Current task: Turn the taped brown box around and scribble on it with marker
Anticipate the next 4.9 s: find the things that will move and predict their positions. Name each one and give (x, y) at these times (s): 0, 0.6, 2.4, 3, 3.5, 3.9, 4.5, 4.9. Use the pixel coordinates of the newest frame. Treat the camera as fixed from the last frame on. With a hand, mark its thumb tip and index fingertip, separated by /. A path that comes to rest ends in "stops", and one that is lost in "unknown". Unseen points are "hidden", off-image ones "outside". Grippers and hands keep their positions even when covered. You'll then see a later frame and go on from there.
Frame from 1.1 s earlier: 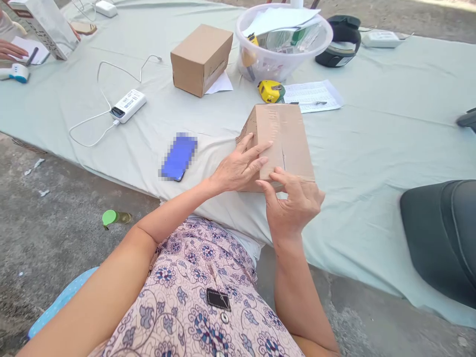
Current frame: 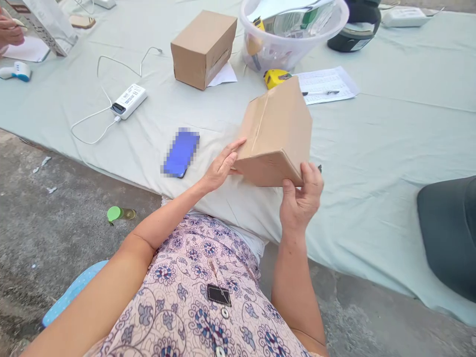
taped brown cardboard box with scribbles: (275, 134) (277, 141) (294, 161) (279, 199) (269, 159) (272, 162) (275, 159) (274, 155)
left hand: (236, 154)/(246, 142) (263, 170)/(255, 144) (266, 145)/(265, 119) (230, 223)/(234, 178) (249, 192)/(231, 154) (257, 196)/(234, 157) (250, 182)/(237, 144) (260, 196)/(253, 171)
right hand: (284, 181)/(298, 164) (275, 175)/(279, 166) (352, 190)/(348, 149) (294, 253)/(337, 233) (258, 203)/(300, 186) (255, 195)/(301, 182) (252, 216)/(271, 194) (304, 186)/(331, 168)

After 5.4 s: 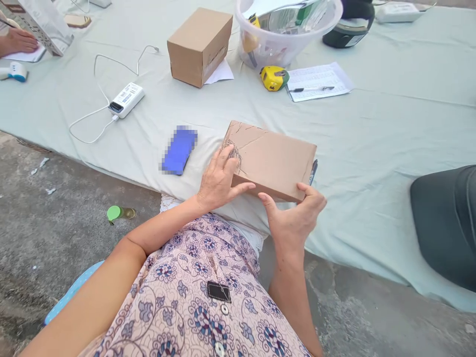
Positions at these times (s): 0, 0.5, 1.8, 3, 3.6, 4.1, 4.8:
taped brown cardboard box with scribbles: (269, 161) (268, 162) (266, 152) (276, 147) (277, 145) (272, 150) (266, 151)
left hand: (252, 184)/(239, 165) (234, 176)/(237, 166) (238, 182)/(249, 172) (253, 168)/(248, 143) (237, 168)/(237, 147) (230, 168)/(239, 166) (241, 175)/(241, 154)
right hand: (261, 192)/(296, 182) (293, 199)/(297, 188) (286, 187)/(302, 175) (279, 191)/(283, 179) (263, 196)/(269, 184) (291, 196)/(293, 187) (279, 194)/(289, 184)

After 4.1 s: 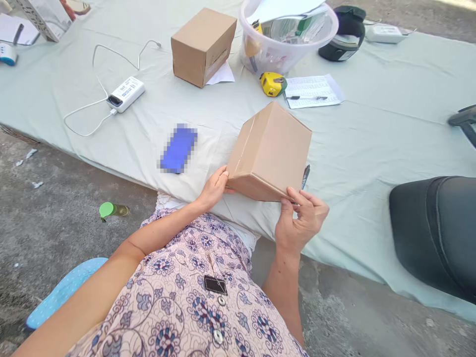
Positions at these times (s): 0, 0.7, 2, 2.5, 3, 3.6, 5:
taped brown cardboard box with scribbles: (270, 153) (265, 153) (280, 158) (298, 160) (270, 149) (274, 148) (304, 140)
left hand: (229, 169)/(237, 167) (240, 176)/(241, 155) (217, 154)/(221, 136) (245, 166)/(254, 133) (223, 178)/(231, 158) (244, 162)/(241, 143) (272, 131)/(274, 108)
right hand: (287, 198)/(288, 189) (275, 195)/(285, 186) (294, 198)/(300, 187) (319, 207)/(323, 181) (262, 194)/(271, 188) (281, 183)/(284, 172) (339, 151)/(356, 123)

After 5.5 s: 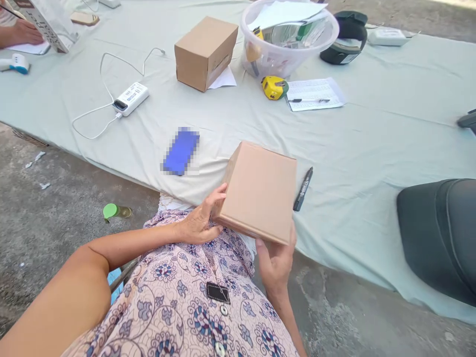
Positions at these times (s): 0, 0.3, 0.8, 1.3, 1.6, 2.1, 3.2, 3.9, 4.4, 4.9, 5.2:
taped brown cardboard box with scribbles: (257, 191) (285, 162) (273, 137) (277, 135) (283, 153) (280, 167) (296, 196) (294, 194) (289, 211) (278, 214) (282, 202)
left hand: (224, 229)/(228, 192) (245, 211)/(247, 165) (248, 151)/(246, 130) (242, 163)/(240, 138) (230, 189)/(231, 160) (225, 192)/(226, 169) (239, 175)/(241, 176) (252, 189)/(261, 163) (235, 197)/(244, 161) (242, 177)/(238, 177) (235, 178)/(237, 178)
right hand: (260, 239)/(290, 219) (284, 232)/(317, 200) (288, 167)/(295, 156) (280, 179)/(294, 166) (263, 203)/(281, 195) (260, 206)/(271, 200) (260, 189)/(261, 178) (298, 209)/(327, 193) (326, 231)/(367, 218) (333, 231)/(332, 218) (331, 231)/(336, 220)

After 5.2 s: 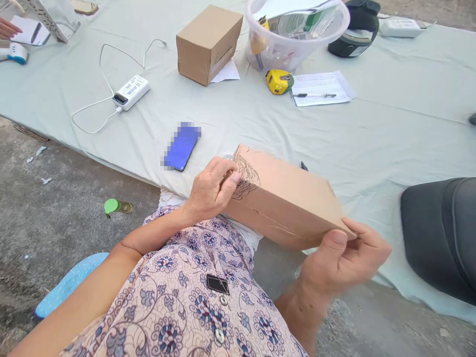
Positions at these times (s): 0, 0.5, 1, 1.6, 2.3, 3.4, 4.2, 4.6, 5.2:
taped brown cardboard box with scribbles: (283, 198) (268, 172) (274, 164) (293, 164) (286, 157) (293, 149) stops
black marker: (304, 167) (304, 167) (304, 167) hidden hidden (321, 197) (285, 220) (296, 226) (431, 294)
left hand: (236, 174)/(238, 174) (216, 173)/(228, 166) (234, 172)/(239, 154) (244, 189)/(280, 187) (254, 167)/(254, 148) (253, 166)/(258, 134) (257, 175)/(255, 134) (256, 175)/(257, 136) (252, 173)/(257, 138)
right hand: (332, 228)/(337, 217) (279, 213)/(289, 208) (267, 215)/(305, 198) (280, 206)/(306, 190) (310, 183)/(334, 155) (313, 196)/(319, 188) (268, 211)/(277, 207) (277, 208)/(280, 204) (453, 312)/(419, 273)

